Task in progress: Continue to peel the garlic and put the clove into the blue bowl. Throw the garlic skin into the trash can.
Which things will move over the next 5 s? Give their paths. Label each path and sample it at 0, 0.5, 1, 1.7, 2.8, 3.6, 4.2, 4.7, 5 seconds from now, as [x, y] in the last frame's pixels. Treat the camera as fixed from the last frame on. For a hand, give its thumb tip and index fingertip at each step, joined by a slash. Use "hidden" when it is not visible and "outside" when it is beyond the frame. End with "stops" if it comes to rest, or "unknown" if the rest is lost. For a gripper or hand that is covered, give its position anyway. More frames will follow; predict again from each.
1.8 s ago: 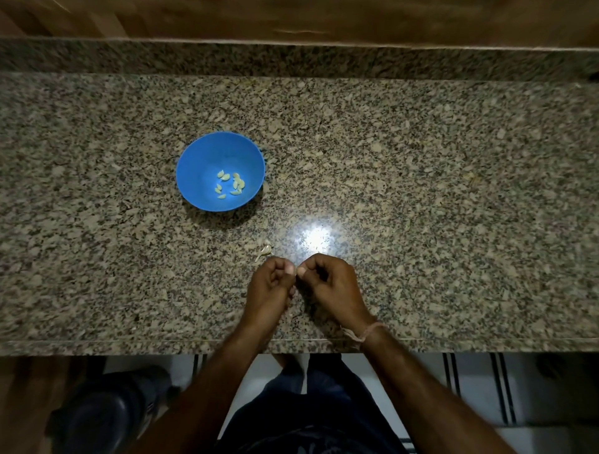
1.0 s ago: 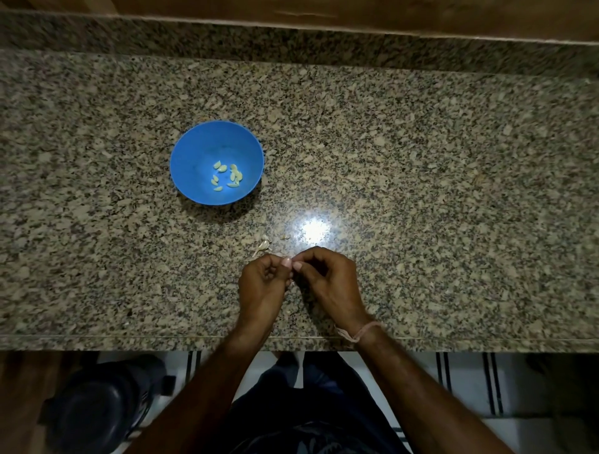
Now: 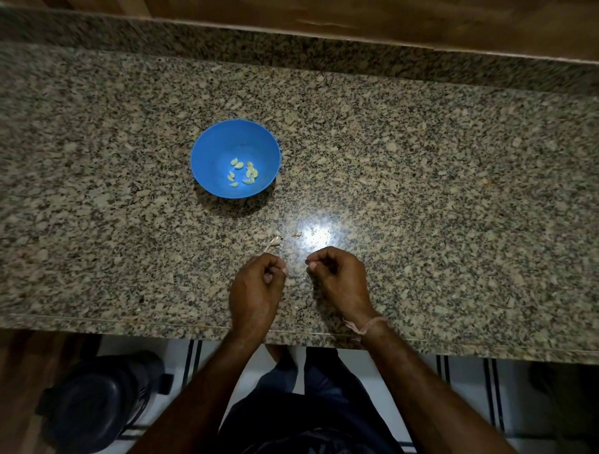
bits of garlic skin: hidden hidden [259, 254] [310, 270] [287, 276] [85, 423] outside [64, 451] hidden
left hand: [282, 268]/[285, 268] [314, 257]/[314, 248] [256, 253]/[259, 251] [306, 271]/[309, 270] [279, 276]/[289, 277] [90, 424]/[82, 434] outside [65, 448]/[68, 450] unknown
right hand: [312, 265]/[309, 261] [348, 261]/[344, 255] [334, 265]/[332, 250] [344, 268]/[343, 247] [303, 253]/[306, 258] [117, 390]/[114, 397] outside [83, 424]/[76, 429] [102, 403]/[112, 394]

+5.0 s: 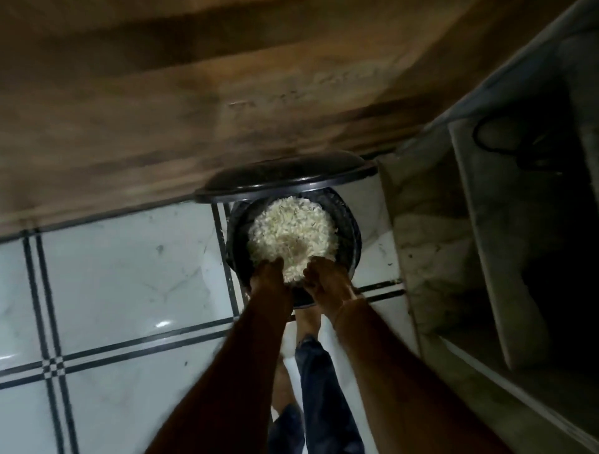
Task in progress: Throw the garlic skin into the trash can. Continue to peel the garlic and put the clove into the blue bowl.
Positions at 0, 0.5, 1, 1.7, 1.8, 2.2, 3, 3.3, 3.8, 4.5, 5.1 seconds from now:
right hand: [309, 269]/[311, 264] [357, 239]/[301, 235] unknown

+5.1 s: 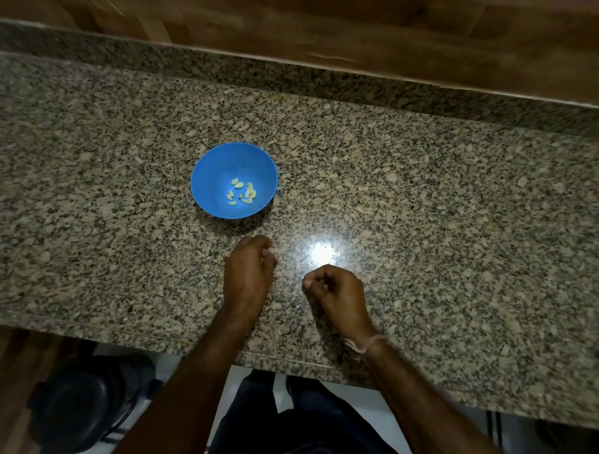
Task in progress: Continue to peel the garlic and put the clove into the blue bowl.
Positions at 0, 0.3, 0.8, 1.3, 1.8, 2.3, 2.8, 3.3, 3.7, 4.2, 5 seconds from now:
slender garlic clove: [306, 282] [303, 289] [300, 289] [298, 292] [297, 293] [300, 290] [304, 287] [303, 291] [301, 289] [304, 285] [296, 287]
left hand: [273, 255]/[271, 244] [282, 290]/[275, 275] [293, 288]/[297, 287] [289, 287]/[291, 293] [287, 286]/[290, 298] [288, 285]/[294, 297] [296, 285]/[302, 286] [291, 283]/[296, 285] [296, 284]/[300, 287] [297, 283]/[299, 288] [288, 279]/[291, 283]
right hand: [309, 282]/[307, 283] [307, 288]/[304, 289] [303, 287]/[300, 291] [302, 289]/[300, 298] [305, 289]/[307, 304] [304, 286]/[302, 302] [305, 287]/[303, 298] [307, 285]/[306, 294] [300, 286]/[302, 286] [306, 285]/[303, 291] [312, 289]/[301, 284]

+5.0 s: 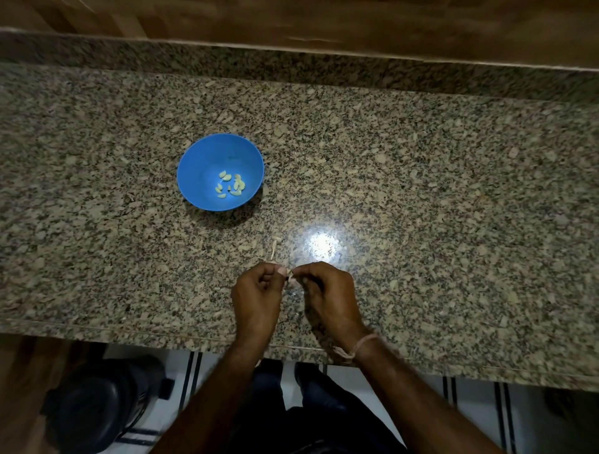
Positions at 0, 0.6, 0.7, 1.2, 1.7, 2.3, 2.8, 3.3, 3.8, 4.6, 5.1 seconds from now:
slender garlic clove: [290, 274] [295, 273] [296, 272] [302, 265] [289, 271] [295, 271] [291, 275] [289, 272] hidden hidden hidden
bits of garlic skin: hidden hidden hidden hidden hidden hidden hidden hidden [251, 294] [298, 283] [272, 298]
left hand: [281, 267]/[285, 270] [291, 273]/[294, 280] [292, 272]/[295, 279] [297, 266]/[299, 268] [284, 269]/[289, 274] [288, 270]/[298, 277] [291, 275]/[288, 277] [282, 274]/[286, 270] [255, 292]/[252, 277] [287, 282]/[296, 289] [268, 297]/[275, 301]
right hand: [307, 275]/[295, 271] [302, 271]/[297, 274] [303, 268]/[299, 272] [305, 257]/[303, 271] [311, 268]/[299, 265] [301, 267]/[297, 271] [307, 265]/[305, 263] [294, 276]/[293, 272] [326, 284]/[322, 265] [338, 283]/[336, 275] [317, 289]/[308, 269]

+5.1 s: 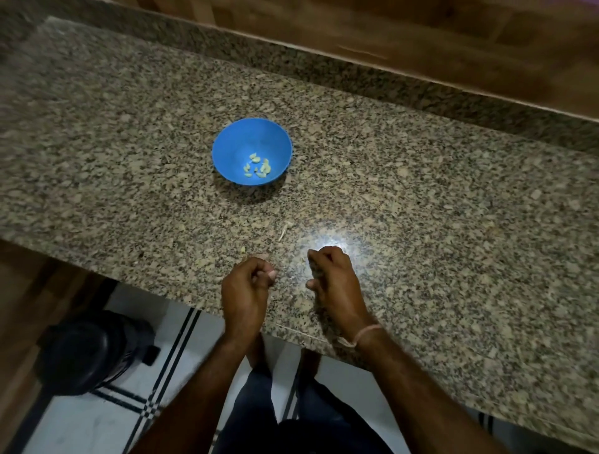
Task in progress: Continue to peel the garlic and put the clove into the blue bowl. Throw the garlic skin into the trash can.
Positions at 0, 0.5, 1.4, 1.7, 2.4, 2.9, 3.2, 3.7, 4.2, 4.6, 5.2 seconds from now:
bits of garlic skin: [271, 273] [272, 277] [71, 338] outside outside hidden hidden hidden hidden hidden hidden
left hand: [268, 272]/[274, 275] [271, 276]/[272, 280] [78, 335]/[71, 342] outside outside [75, 363]/[74, 362] [50, 352]/[63, 345] outside [53, 330]/[53, 304] [214, 275]/[214, 249] [236, 250]/[243, 250]
right hand: [315, 278]/[312, 257] [303, 265]/[299, 264] [110, 316]/[97, 331] outside [22, 381]/[6, 384] [91, 345]/[92, 346] [51, 349]/[59, 349] outside [68, 320]/[80, 308] [245, 270]/[250, 255] [283, 253]/[303, 227]

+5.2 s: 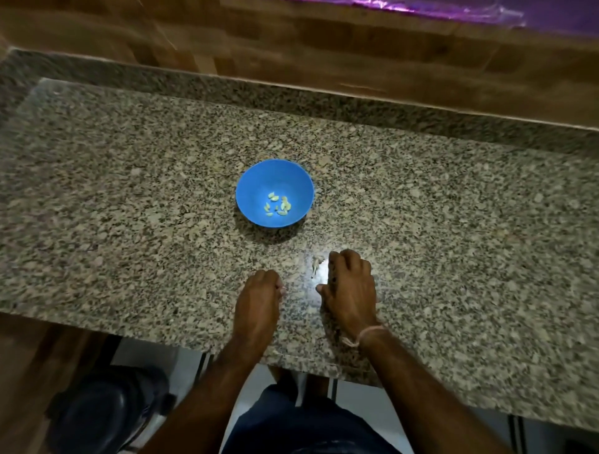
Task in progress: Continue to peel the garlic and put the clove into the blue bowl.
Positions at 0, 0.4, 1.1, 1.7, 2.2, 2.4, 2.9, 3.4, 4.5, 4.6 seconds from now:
garlic stalk with cloves: [314, 268] [314, 268] [324, 271] [340, 272] [338, 278] [334, 282] [327, 289] hidden hidden hidden
slender garlic clove: [279, 285] [276, 208] [278, 217] stops
left hand: [273, 292]/[281, 292] [273, 205]/[273, 202] [322, 264]/[326, 258] [339, 268]/[339, 262] [334, 276]/[337, 275] [331, 279]/[334, 280] [321, 283]/[326, 283] [315, 266]/[318, 263] [323, 275]/[327, 276] [324, 277]/[328, 276]
right hand: [319, 288]/[334, 259] [316, 287]/[330, 250] [335, 271]/[333, 259] [345, 270]/[345, 269] [341, 275]/[341, 275] [339, 278]/[338, 280] [335, 284]/[332, 285] [331, 275]/[333, 276] [333, 278]/[331, 277] [336, 277]/[333, 275]

